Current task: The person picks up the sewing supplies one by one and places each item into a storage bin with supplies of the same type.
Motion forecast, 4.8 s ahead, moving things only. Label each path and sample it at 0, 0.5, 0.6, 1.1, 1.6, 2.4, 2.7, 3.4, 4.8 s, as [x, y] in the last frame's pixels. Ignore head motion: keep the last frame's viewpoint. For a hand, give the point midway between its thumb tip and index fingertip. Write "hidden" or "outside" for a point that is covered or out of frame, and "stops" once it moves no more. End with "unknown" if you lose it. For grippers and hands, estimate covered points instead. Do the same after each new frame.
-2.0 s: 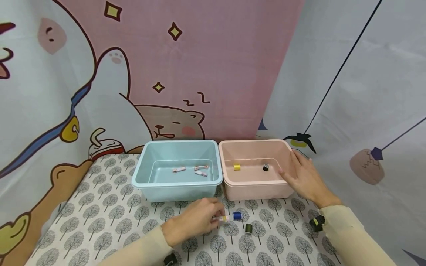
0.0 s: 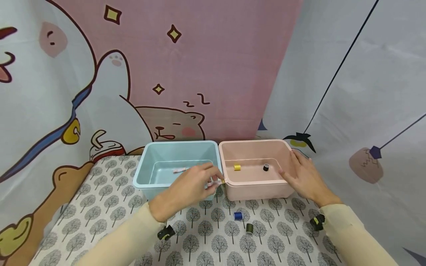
small white and pink sewing clip with a yellow spot: [217, 183] [208, 163] [207, 161] [199, 153] [184, 149] [169, 150] [170, 150] [169, 170] [169, 170]
left hand: [225, 184] [215, 165] [213, 163] [204, 154] [188, 151] [174, 151] [173, 151] [176, 145] [211, 178]

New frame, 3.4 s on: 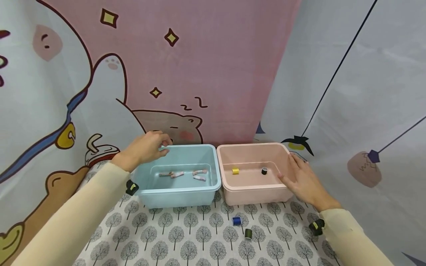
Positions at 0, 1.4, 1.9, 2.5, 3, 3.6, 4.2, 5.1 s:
left hand: [174, 149] [209, 182] [223, 199] [233, 218] [238, 222] [242, 221] [243, 224] [247, 220]

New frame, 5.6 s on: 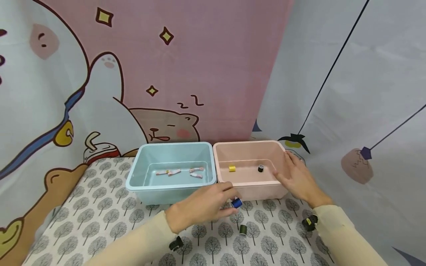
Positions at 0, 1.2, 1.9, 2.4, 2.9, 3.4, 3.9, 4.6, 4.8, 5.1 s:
blue thread spool: [237, 203] [237, 169] [240, 154] [235, 145] [231, 142] [223, 179] stops
left hand: [244, 206] [240, 174] [243, 157] [240, 150] [238, 147] [234, 145] [231, 149] [234, 170] [236, 180] [236, 192]

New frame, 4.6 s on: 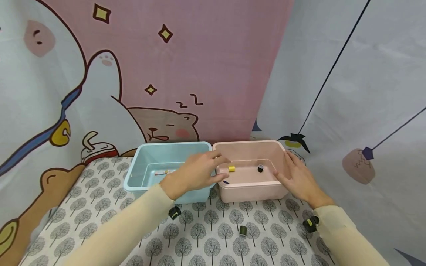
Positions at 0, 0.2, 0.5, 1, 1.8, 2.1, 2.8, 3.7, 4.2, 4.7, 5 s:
dark green thread spool: [243, 231] [243, 231] [243, 231] [243, 231] [243, 231] [243, 230] [243, 231] [243, 226] [244, 217] [246, 207] [248, 202]
left hand: [234, 170] [237, 180] [236, 192] [241, 213] [250, 230] [252, 234] [251, 235] [252, 230] [253, 220] [254, 211] [256, 206]

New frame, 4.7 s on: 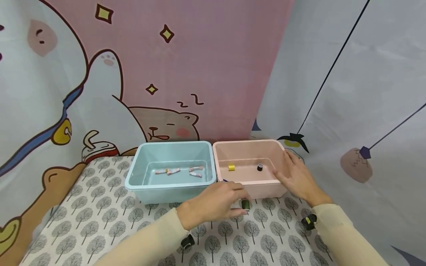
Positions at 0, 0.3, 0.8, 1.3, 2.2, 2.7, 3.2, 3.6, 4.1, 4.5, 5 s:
dark green thread spool: [246, 205] [248, 200] [244, 187] [238, 171] [232, 150] [231, 142] [226, 157] [222, 169] stops
left hand: [254, 209] [256, 204] [252, 190] [246, 174] [239, 153] [239, 144] [237, 142] [236, 141] [234, 141] [231, 143] [227, 149]

